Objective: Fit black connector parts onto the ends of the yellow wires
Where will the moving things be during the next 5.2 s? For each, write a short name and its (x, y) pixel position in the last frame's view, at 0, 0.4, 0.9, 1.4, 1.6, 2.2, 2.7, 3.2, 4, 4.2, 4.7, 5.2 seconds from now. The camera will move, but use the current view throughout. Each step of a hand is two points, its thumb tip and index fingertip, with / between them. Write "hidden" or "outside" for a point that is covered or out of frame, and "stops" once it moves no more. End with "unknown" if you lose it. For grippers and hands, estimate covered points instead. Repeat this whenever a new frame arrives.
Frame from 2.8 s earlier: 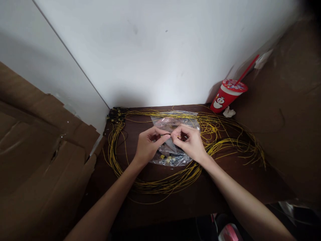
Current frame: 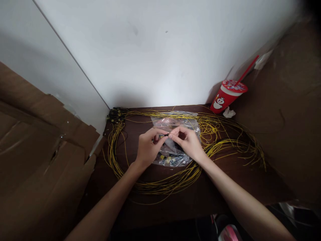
left hand: (166, 137)/(168, 135) (165, 137)/(167, 135) (166, 138)/(169, 135) (167, 138)/(168, 135) (166, 137)/(167, 135) (166, 137)/(168, 135) (166, 137)/(171, 136) (167, 136)/(169, 136) (169, 137)/(169, 135) (169, 137)/(169, 136) (168, 135)/(167, 135) (167, 133)/(161, 134)

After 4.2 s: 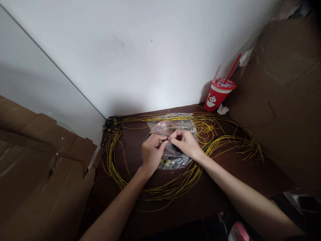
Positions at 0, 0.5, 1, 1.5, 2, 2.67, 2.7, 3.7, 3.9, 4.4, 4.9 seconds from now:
black connector part: (165, 140) (164, 137) (161, 135) (162, 136) (161, 137) (160, 136) (160, 136) (161, 137) (162, 137) (164, 136) (165, 137)
left hand: (167, 140)/(167, 140) (165, 138)/(164, 139) (164, 137)/(158, 139) (165, 138)/(160, 140) (164, 139)/(159, 140) (164, 137)/(158, 139) (164, 137)/(158, 139) (165, 139)/(159, 141) (166, 139)/(159, 141) (165, 139)/(162, 139) (165, 139)/(165, 137)

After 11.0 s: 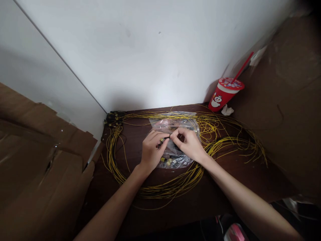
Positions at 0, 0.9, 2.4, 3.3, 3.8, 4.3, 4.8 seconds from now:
black connector part: (167, 137) (158, 134) hidden (164, 132) (164, 134) (166, 133) (167, 134)
left hand: (168, 138)/(170, 138) (163, 136)/(166, 132) (166, 138)/(167, 142) (165, 134)/(168, 133) (167, 137)/(164, 136) (167, 135)/(168, 134) (167, 135)/(168, 134)

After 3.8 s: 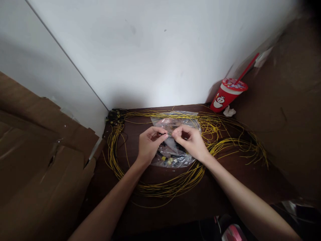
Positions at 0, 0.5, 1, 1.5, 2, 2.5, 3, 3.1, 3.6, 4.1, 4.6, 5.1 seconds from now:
left hand: (169, 136)/(166, 135) (168, 134)/(169, 132) (169, 134)/(170, 133) (169, 135)/(170, 135) (169, 134)/(170, 133) (170, 136)/(171, 135) (170, 137)/(170, 131) (171, 138)/(171, 131) (171, 138)/(172, 134) (169, 137)/(171, 134) (170, 138)/(171, 135) (170, 138)/(173, 137)

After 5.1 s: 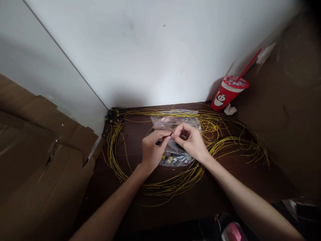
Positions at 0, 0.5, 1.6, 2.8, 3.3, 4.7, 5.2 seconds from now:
black connector part: (169, 135) (170, 133) (168, 134) (170, 135) (170, 136) (158, 134) (160, 137)
single yellow wire: (173, 135) (173, 133) (172, 134) (174, 134) (183, 126) (172, 130) (171, 132)
left hand: (170, 137)/(172, 136) (170, 136)/(171, 134) (170, 136)/(170, 133) (171, 138)/(172, 135) (172, 138)/(173, 136) (165, 132)/(169, 131) (169, 134)/(170, 135)
right hand: (173, 136)/(175, 136) (172, 135)/(177, 135) (170, 135)/(173, 134) (173, 135)/(177, 135) (182, 127)/(185, 126) (174, 131)/(178, 130) (171, 134)/(172, 134)

